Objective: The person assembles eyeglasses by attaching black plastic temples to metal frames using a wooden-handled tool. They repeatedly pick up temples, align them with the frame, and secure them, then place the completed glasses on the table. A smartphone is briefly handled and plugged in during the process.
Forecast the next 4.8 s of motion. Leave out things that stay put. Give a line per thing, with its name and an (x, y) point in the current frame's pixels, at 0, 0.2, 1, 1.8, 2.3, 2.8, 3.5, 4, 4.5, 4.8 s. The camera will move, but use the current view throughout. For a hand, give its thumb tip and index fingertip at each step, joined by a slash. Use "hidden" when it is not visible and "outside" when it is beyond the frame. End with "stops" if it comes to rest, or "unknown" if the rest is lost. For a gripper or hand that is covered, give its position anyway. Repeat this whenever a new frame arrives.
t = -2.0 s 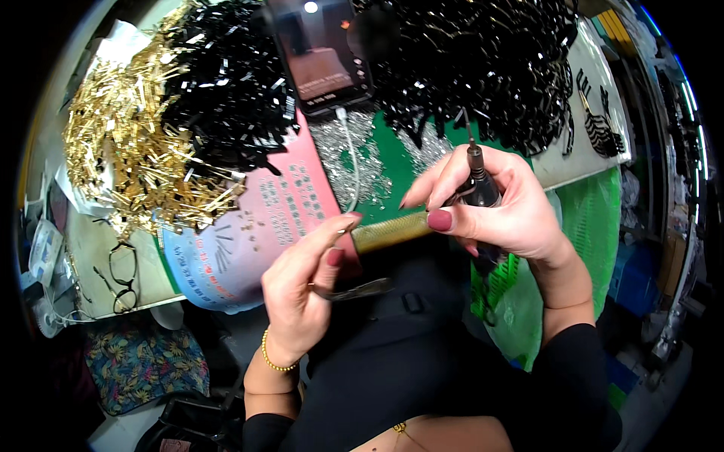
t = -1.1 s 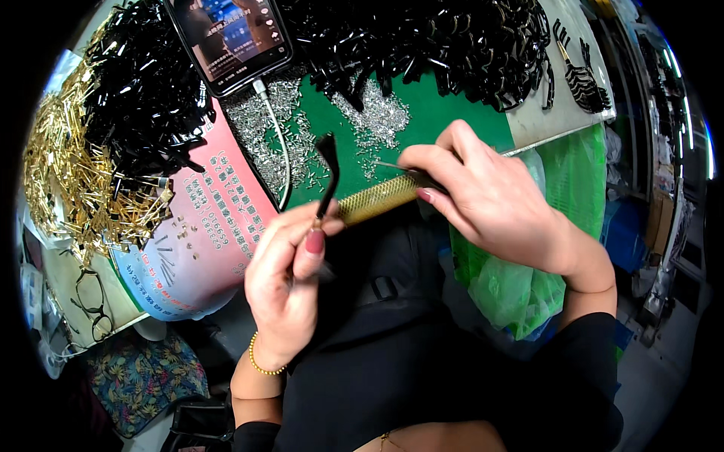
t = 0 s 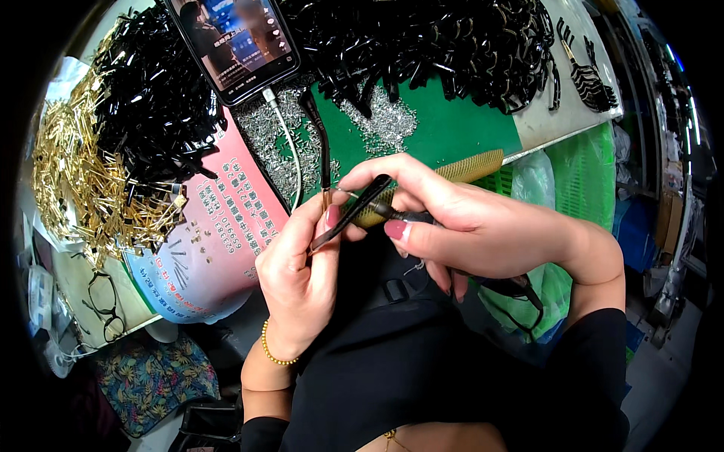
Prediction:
black electric screwdriver: (414, 217) (413, 214) (593, 78) (622, 133) (383, 200) (419, 182) (350, 211) (346, 203) (335, 205) (328, 198)
black and gold temple: (348, 217) (358, 222) (155, 204) (129, 265) (211, 195) (135, 281) (243, 187) (248, 192) (252, 188) (252, 184)
black and gold temple: (325, 164) (333, 165) (147, 201) (124, 267) (195, 189) (121, 237) (195, 184) (221, 179) (215, 173) (210, 167)
black eyeglass frame front: hidden hidden (556, 85) (411, 185) (306, 260) (265, 248) (289, 290) (285, 291) stops
left hand: (333, 219)/(336, 188) (339, 219)/(336, 191) (200, 227)/(203, 203) (183, 267)/(175, 229) (239, 229)/(241, 200) (175, 237)/(182, 208) (242, 214)/(246, 195) (250, 216)/(253, 206) (253, 212)/(256, 201) (253, 214)/(255, 198)
right hand: (401, 228)/(363, 186) (399, 232)/(360, 184) (570, 71)/(572, 76) (590, 105)/(595, 108) (382, 224)/(370, 194) (406, 202)/(360, 180) (370, 228)/(298, 224) (361, 224)/(289, 217) (337, 215)/(281, 200) (317, 224)/(281, 184)

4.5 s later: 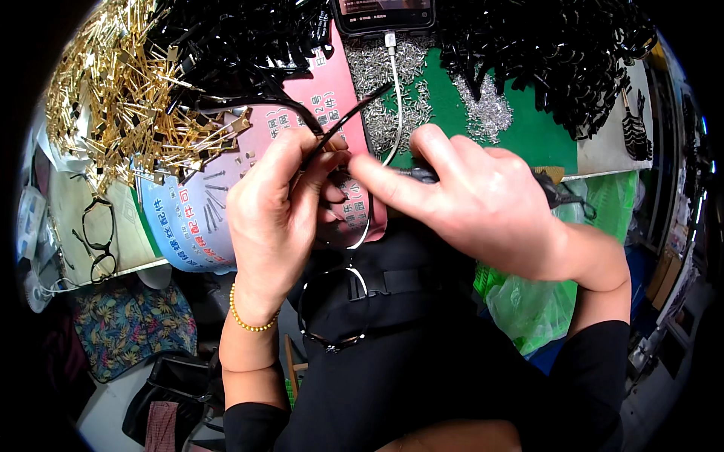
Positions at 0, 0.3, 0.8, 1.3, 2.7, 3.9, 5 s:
black electric screwdriver: (423, 174) (418, 165) (486, 197) (491, 170) (440, 187) (439, 190) (448, 189)
black and gold temple: (331, 131) (332, 127) (116, 191) (182, 226) (320, 323) (291, 309) (279, 267)
black and gold temple: (288, 104) (283, 96) (197, 42) (197, 42) (169, 45) (172, 62) (193, 13)
black eyeglass frame front: (344, 258) (344, 256) (329, 154) (329, 154) (314, 134) (314, 138) (335, 125)
left hand: (324, 159)/(333, 146) (322, 160)/(331, 143) (164, 147)/(164, 97) (227, 209)/(224, 193) (354, 243)/(342, 240) (334, 239)/(336, 238) (341, 238)/(332, 226)
right hand: (417, 184)/(367, 153) (394, 188)/(372, 135) (473, 203)/(455, 151) (472, 185)/(437, 154) (437, 225)/(369, 212) (437, 224)/(367, 213) (443, 221)/(376, 209)

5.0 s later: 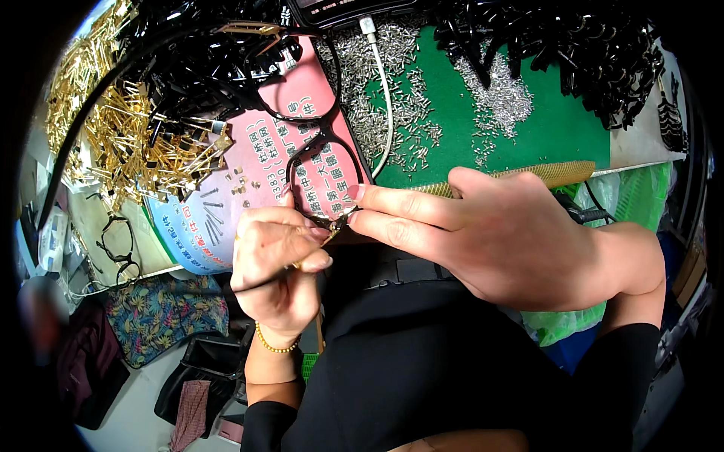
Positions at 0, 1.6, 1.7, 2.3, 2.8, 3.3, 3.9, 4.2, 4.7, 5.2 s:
black electric screwdriver: (455, 192) (560, 192) (552, 189) (405, 221) (442, 242) (451, 246) (401, 240) (411, 236) (436, 239) (426, 243)
black and gold temple: (283, 273) (308, 314) (295, 310) (288, 275) (167, 262) (107, 251) stops
black and gold temple: (141, 51) (136, 55) (142, 50) (186, 34) (115, 182) (105, 256) stops
black eyeglass frame front: (322, 128) (309, 130) (312, 124) (302, 130) (126, 284) (123, 259) stops
pink and blue printed mat: (249, 190) (249, 190) (249, 190) (249, 190) (249, 190) (306, 183) (264, 190) (265, 187) (265, 187) (270, 218)
left hand: (338, 248)/(323, 240) (350, 249)/(327, 248) (347, 244)/(319, 241) (341, 247)/(314, 248) (115, 221)/(112, 232) (251, 229)/(256, 215) (141, 238)/(153, 214) (199, 258)/(176, 238) (233, 236)/(217, 214) (174, 249)/(170, 250)
right hand: (449, 228)/(372, 218) (435, 226)/(368, 211) (410, 225)/(359, 203) (421, 231)/(387, 194) (421, 262)/(410, 237) (417, 247)/(395, 221) (386, 255)/(362, 233) (403, 247)/(380, 220) (410, 257)/(410, 218) (393, 264)/(394, 253)

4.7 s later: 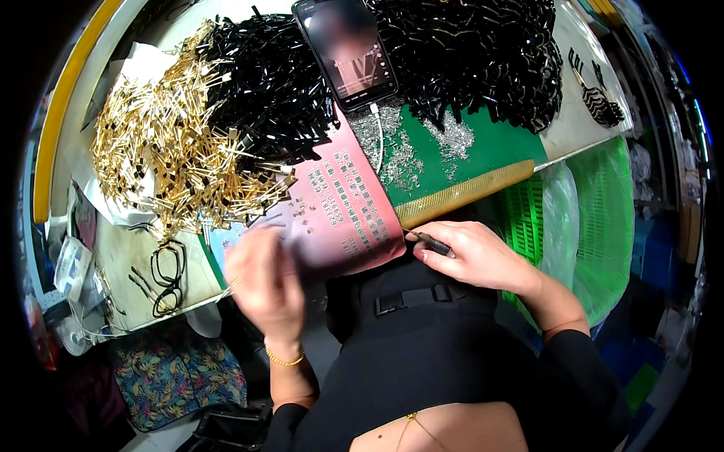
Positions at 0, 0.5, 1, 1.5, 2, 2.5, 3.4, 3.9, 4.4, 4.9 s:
black electric screwdriver: (436, 245) (429, 246) (434, 247) (492, 210) (518, 196) (582, 140) (543, 117) (530, 168) (509, 175) (511, 173)
pink and blue printed mat: (311, 220) (314, 244) (303, 230) (312, 215) (318, 223) (310, 222) stops
black plastic temple tip: hidden hidden hidden hidden hidden hidden hidden (492, 168) (473, 170) (478, 171)
left hand: (285, 258)/(277, 237) (218, 283)/(214, 283) (208, 278)/(193, 266) (394, 248)/(367, 208) (420, 249)/(401, 198) (403, 244)/(384, 187) (221, 181)/(217, 185) (210, 163)/(208, 156) (225, 178)/(219, 164) (219, 198)/(207, 168)
right hand: (420, 260)/(414, 236) (409, 264)/(408, 262) (421, 263)/(417, 244) (479, 228)/(469, 218) (503, 202)/(495, 195) (572, 132)/(571, 132) (531, 118)/(541, 111) (498, 179)/(495, 167) (480, 186)/(480, 176) (483, 185)/(483, 175)

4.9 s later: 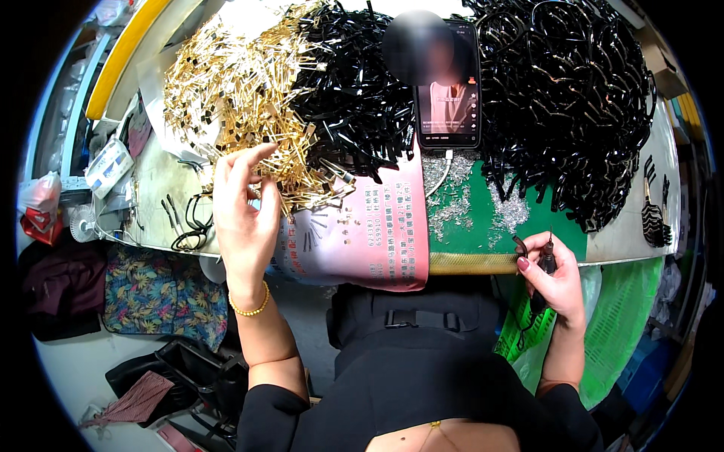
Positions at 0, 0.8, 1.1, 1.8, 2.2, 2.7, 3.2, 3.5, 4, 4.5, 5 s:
black electric screwdriver: (547, 260) (547, 260) (547, 261) (545, 260) (546, 261) (535, 268) (526, 286) (519, 298) (518, 265) (522, 263) (513, 263)
black plastic temple tip: (519, 245) (520, 243) (518, 243) (519, 241) (519, 244) (500, 261) (483, 276) (478, 293) (481, 233) (469, 198) (447, 207)
gold metal temple piece: hidden hidden hidden (300, 161) (322, 201) (378, 228) (456, 275) (458, 292) (448, 265) (439, 236) (425, 249)
left hand: (277, 174)/(275, 143) (256, 167)/(253, 163) (251, 177)/(244, 177) (277, 170)/(279, 141) (307, 202)/(300, 187) (364, 237)/(362, 229) (444, 284)/(458, 268) (444, 297)/(464, 283) (446, 269)/(462, 253) (437, 246)/(444, 231) (427, 254)/(436, 244)
right hand: (519, 260)/(522, 251) (519, 260)/(522, 249) (518, 261)/(521, 251) (517, 259)/(521, 249) (520, 260)/(521, 251) (504, 271)/(511, 270) (491, 286)/(501, 285) (491, 301)/(502, 296) (519, 273)/(513, 250) (520, 271)/(505, 247) (515, 267)/(496, 242)

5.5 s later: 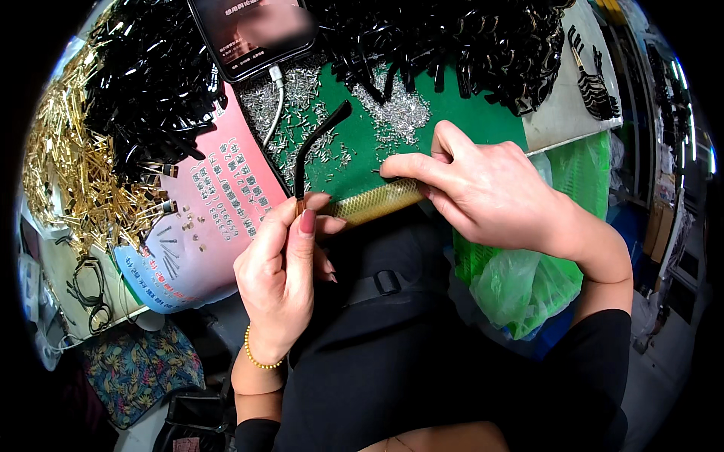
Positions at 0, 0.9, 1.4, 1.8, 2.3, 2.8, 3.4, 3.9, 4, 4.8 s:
black electric screwdriver: (428, 183) (393, 213) (375, 202) (362, 205) (349, 209) (208, 130) (463, 164) (498, 147) (493, 146) (462, 212)
black plastic temple tip: (311, 138) (320, 135) (236, 164) (169, 196) (142, 235) (131, 252) (128, 258) (164, 337) (175, 353) (368, 329)
gold metal temple piece: (300, 207) (308, 199) (246, 216) (194, 233) (179, 259) (153, 261) hidden hidden hidden hidden
black plastic temple tip: hidden hidden hidden hidden hidden hidden (368, 181) (473, 140) (469, 143) (464, 205)
gold metal temple piece: hidden hidden hidden hidden hidden hidden hidden (149, 212) (155, 223) (380, 246)
left hand: (303, 216)/(315, 197) (315, 211)/(322, 192) (270, 214)/(262, 182) (203, 233)/(195, 203) (190, 257)/(181, 229) (157, 260)/(149, 237) (138, 225)/(131, 214) (149, 219)/(137, 217) (158, 231)/(142, 233) (367, 256)/(367, 243)
right hand: (439, 189)/(397, 167) (379, 231)/(338, 187) (388, 213)/(351, 162) (344, 133)/(307, 70) (388, 218)/(338, 163) (235, 149)/(234, 126) (397, 198)/(355, 152) (472, 147)/(470, 138) (468, 143)/(473, 137) (398, 240)/(399, 228)

